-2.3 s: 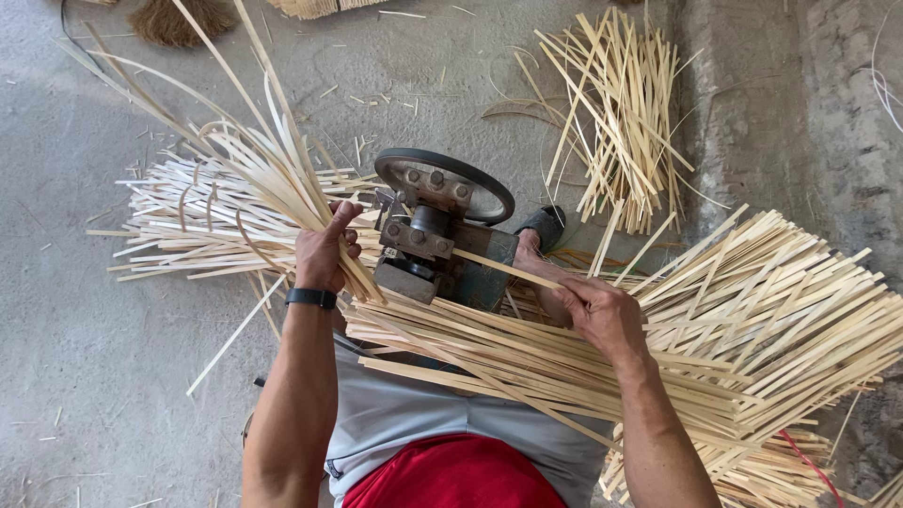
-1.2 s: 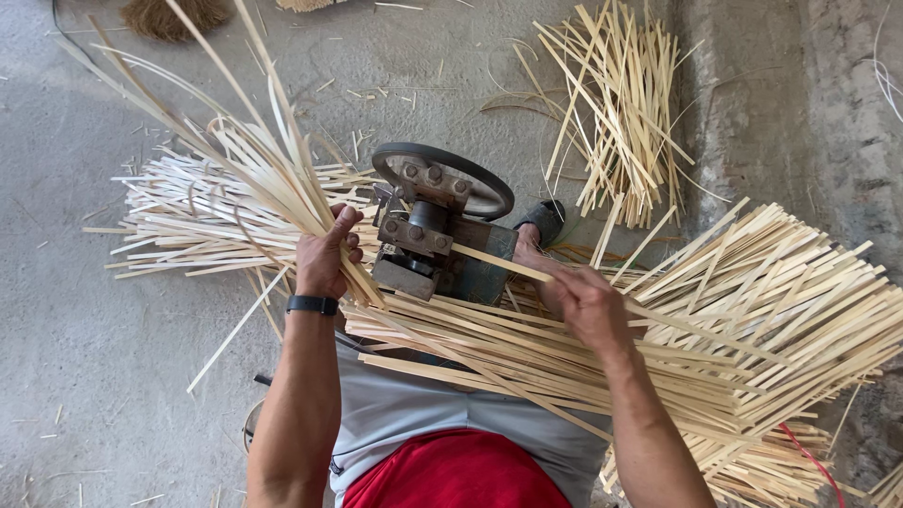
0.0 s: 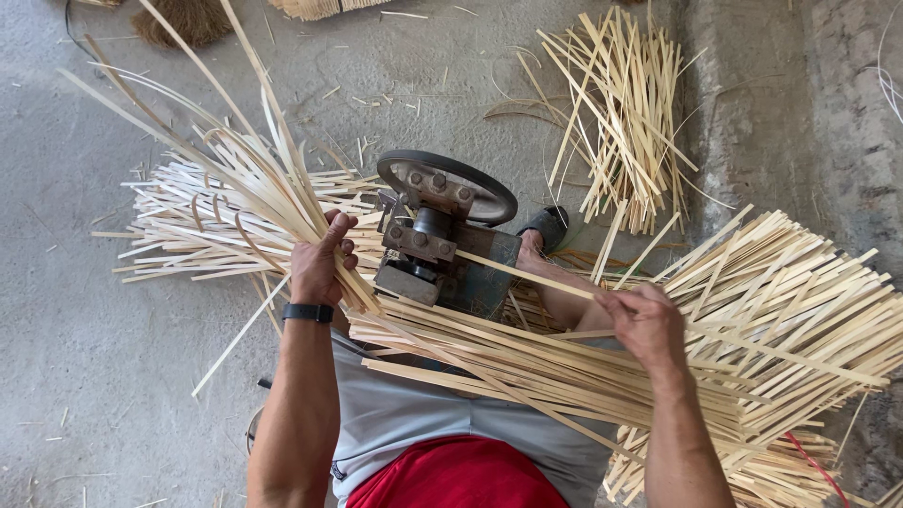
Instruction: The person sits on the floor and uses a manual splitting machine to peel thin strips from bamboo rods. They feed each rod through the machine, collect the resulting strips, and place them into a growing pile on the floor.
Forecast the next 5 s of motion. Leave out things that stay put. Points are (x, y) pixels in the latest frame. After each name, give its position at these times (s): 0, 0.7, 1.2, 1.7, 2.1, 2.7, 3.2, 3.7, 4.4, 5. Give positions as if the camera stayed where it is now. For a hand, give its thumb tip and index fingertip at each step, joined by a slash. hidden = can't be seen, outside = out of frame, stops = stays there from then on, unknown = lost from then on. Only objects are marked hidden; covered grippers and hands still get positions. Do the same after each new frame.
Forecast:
flat bamboo strip: hidden (577, 344) (679, 318) (550, 271) hidden hidden hidden hidden hidden hidden
flat bamboo strip: hidden hidden hidden hidden (643, 339) (609, 303) hidden hidden hidden hidden
thin curled bamboo sliver: hidden hidden hidden hidden hidden hidden (472, 259) (427, 252) (589, 186) (763, 115)
right hand: (598, 302)/(605, 297) (529, 342)/(531, 335) (609, 307)/(612, 295) (521, 318)/(522, 301) (581, 330)/(583, 328) (556, 291)/(562, 284) (525, 261)/(540, 232) (469, 311)/(462, 288) (546, 316)/(544, 295) (619, 323)/(627, 319)

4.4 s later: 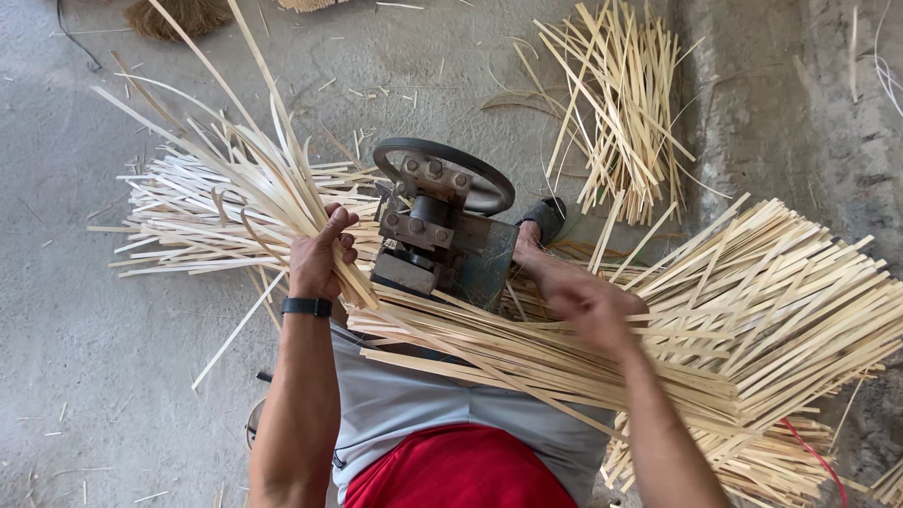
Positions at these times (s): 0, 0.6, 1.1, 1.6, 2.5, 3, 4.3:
bunch of thin split bamboo strips: (279, 186) (273, 193) (274, 193) (272, 193) (273, 171) (231, 126) (214, 208)
thin curled bamboo sliver: (591, 174) (762, 102) stops
flat bamboo strip: hidden (653, 314) (595, 288) hidden hidden hidden hidden
flat bamboo strip: hidden hidden hidden (573, 323) (521, 253) hidden hidden
flat bamboo strip: hidden hidden hidden hidden hidden (563, 336) (597, 282)
left hand: (341, 213)/(338, 206) (335, 219)/(332, 211) (341, 219)/(337, 210) (340, 218)/(336, 211) (346, 197)/(334, 192) (303, 175)/(313, 177) (240, 232)/(263, 227)
right hand: (546, 306)/(544, 285) (618, 313)/(626, 308) (544, 286)/(551, 270) (544, 326)/(545, 320) (521, 325)/(524, 309) (527, 339)/(529, 328) (536, 294)/(538, 279)

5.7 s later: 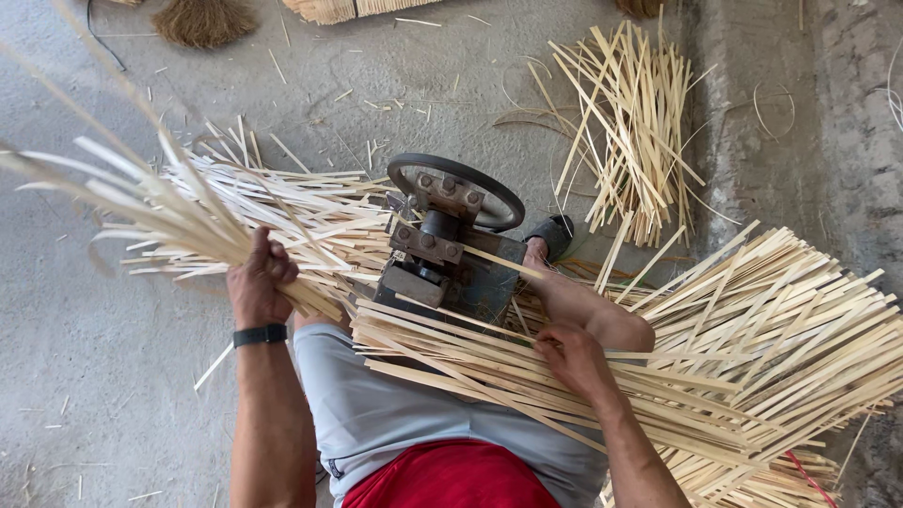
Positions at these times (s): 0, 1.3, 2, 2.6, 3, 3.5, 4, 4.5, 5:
bunch of thin split bamboo strips: (190, 219) (276, 171) (231, 211) (253, 193) (263, 195) (263, 194) (274, 189) (287, 173) (202, 193)
flat bamboo strip: (564, 347) (213, 146) hidden hidden hidden hidden hidden hidden hidden
flat bamboo strip: hidden (566, 357) (623, 357) (682, 340) (551, 290) hidden hidden hidden hidden
flat bamboo strip: hidden hidden hidden hidden hidden (637, 342) (615, 313) (245, 174) hidden
flat bamboo strip: hidden hidden hidden hidden hidden hidden hidden (574, 353) (649, 346)
left hand: (259, 231)/(267, 232) (338, 194)/(349, 200) (282, 212)/(291, 209) (300, 213)/(315, 223) (311, 216)/(321, 228) (318, 215)/(320, 231) (339, 211)/(344, 214) (346, 196)/(360, 204) (252, 192)/(270, 197)
right hand: (535, 345)/(536, 339) (531, 357)/(534, 348) (596, 360)/(602, 352) (640, 332)/(651, 331) (524, 323)/(527, 312) (580, 330)/(581, 331) (550, 294)/(555, 286) (531, 359)/(536, 352) (632, 351)/(637, 345)

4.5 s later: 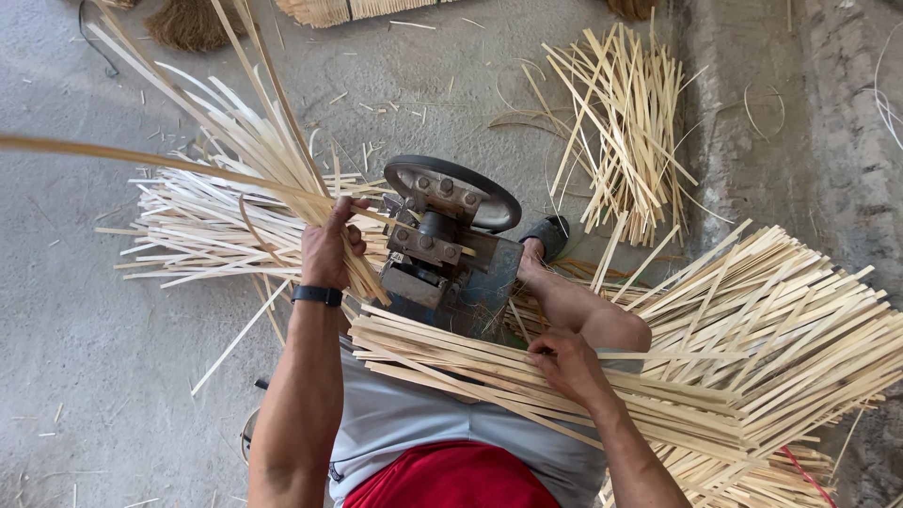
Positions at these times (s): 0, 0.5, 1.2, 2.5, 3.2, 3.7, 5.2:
bunch of thin split bamboo strips: (282, 176) (197, 197) (255, 190) (227, 156) (270, 181) (254, 191) (244, 178)
flat bamboo strip: (571, 353) (645, 344) (601, 309) hidden hidden hidden hidden
flat bamboo strip: hidden hidden hidden (692, 356) (584, 299) hidden hidden
left hand: (342, 199)/(356, 206) (247, 195)/(266, 200) (325, 210)/(321, 210) (284, 151)/(289, 162) (328, 199)/(334, 205) (311, 202)/(315, 219) (247, 206)/(301, 210)
right hand: (529, 359)/(533, 352) (629, 349)/(633, 343) (569, 307)/(574, 296) (636, 342)/(642, 330) (553, 322)/(557, 314) (622, 333)/(621, 321) (571, 340)/(574, 339)

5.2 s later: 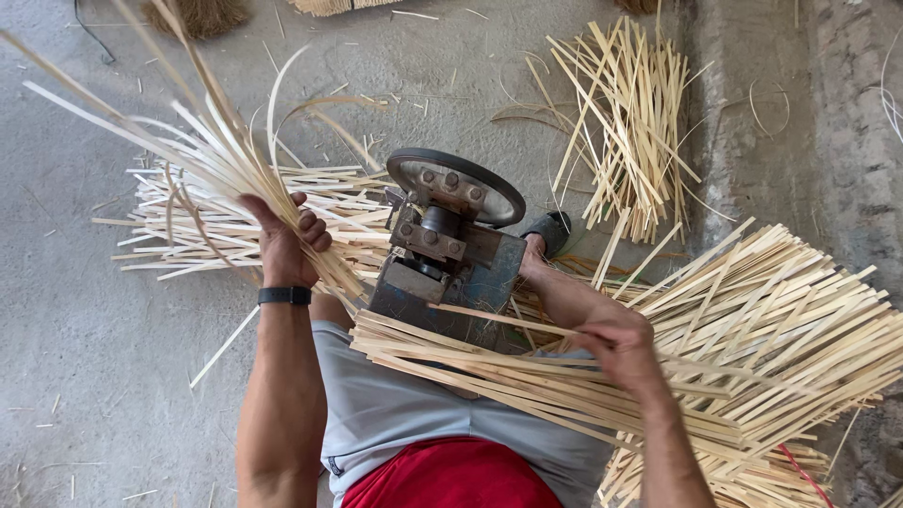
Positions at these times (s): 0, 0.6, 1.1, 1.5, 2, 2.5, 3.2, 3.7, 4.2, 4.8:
bunch of thin split bamboo strips: (243, 169) (285, 170) (276, 159) (218, 160) (250, 167) (289, 168) (251, 170) (240, 175) (287, 165) (256, 156)
flat bamboo strip: (614, 340) (610, 302) (189, 134) hidden hidden hidden hidden hidden hidden hidden
flat bamboo strip: hidden hidden (565, 368) (634, 335) (642, 325) (474, 255) hidden hidden hidden hidden
flat bamboo strip: hidden hidden hidden hidden hidden hidden (660, 361) (689, 333) (605, 303) (177, 127)
left hand: (246, 198)/(301, 202) (353, 200)/(358, 205) (336, 187)/(350, 197) (269, 179)/(281, 190) (316, 198)/(316, 209) (351, 193)/(355, 197) (315, 196)/(319, 201) (305, 201)/(307, 205) (353, 196)/(358, 198) (312, 181)/(324, 192)
right hand: (571, 337)/(574, 336) (545, 283)/(548, 281) (523, 365)/(529, 362) (609, 340)/(607, 332) (588, 311)/(590, 305) (555, 330)/(557, 323) (641, 364)/(641, 361) (701, 341)/(707, 343) (608, 311)/(613, 308) (550, 353)/(549, 346)

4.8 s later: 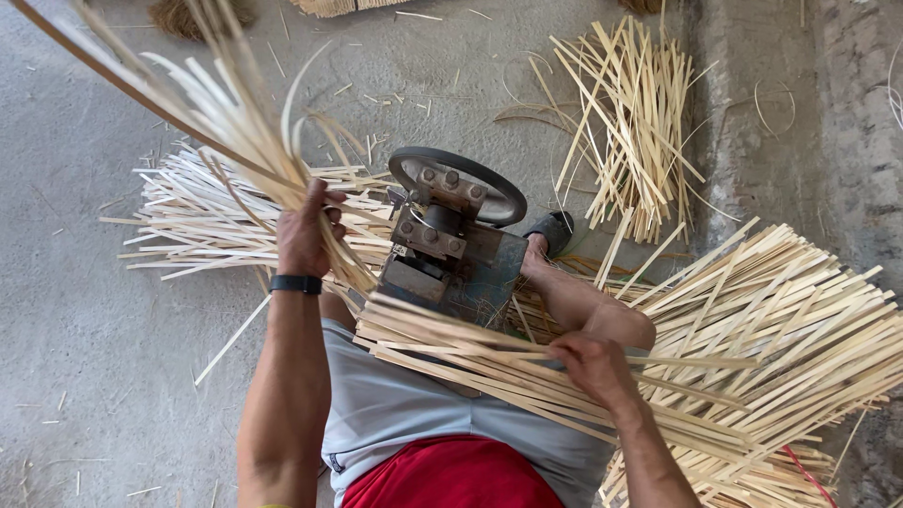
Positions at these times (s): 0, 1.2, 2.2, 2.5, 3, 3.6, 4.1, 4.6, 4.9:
bunch of thin split bamboo strips: (261, 155) (294, 165) (248, 178) (290, 170) (287, 171) (293, 169) (289, 162) (218, 175) (215, 186)
flat bamboo strip: (564, 351) (266, 165) hidden hidden hidden hidden hidden hidden hidden
flat bamboo strip: hidden (568, 348) (669, 328) (581, 293) hidden hidden hidden hidden hidden
flat bamboo strip: hidden hidden (568, 360) (568, 360) (593, 354) (623, 304) (196, 127) hidden hidden
flat bamboo strip: hidden hidden hidden hidden hidden hidden hidden (575, 359) (595, 344)
left hand: (316, 181)/(328, 191) (348, 190)/(363, 200) (302, 195)/(308, 207) (357, 200)/(353, 200) (335, 194)/(342, 208) (358, 199)/(358, 202) (347, 187)/(358, 197) (274, 180)/(283, 192) (258, 188)/(271, 198)
right hand: (552, 353)/(552, 346) (530, 340)/(533, 333) (592, 313)/(602, 299) (575, 302)/(582, 286) (562, 348)/(563, 344) (551, 295)/(560, 275) (527, 363)/(532, 352) (551, 359)/(549, 350) (584, 348)/(579, 337)

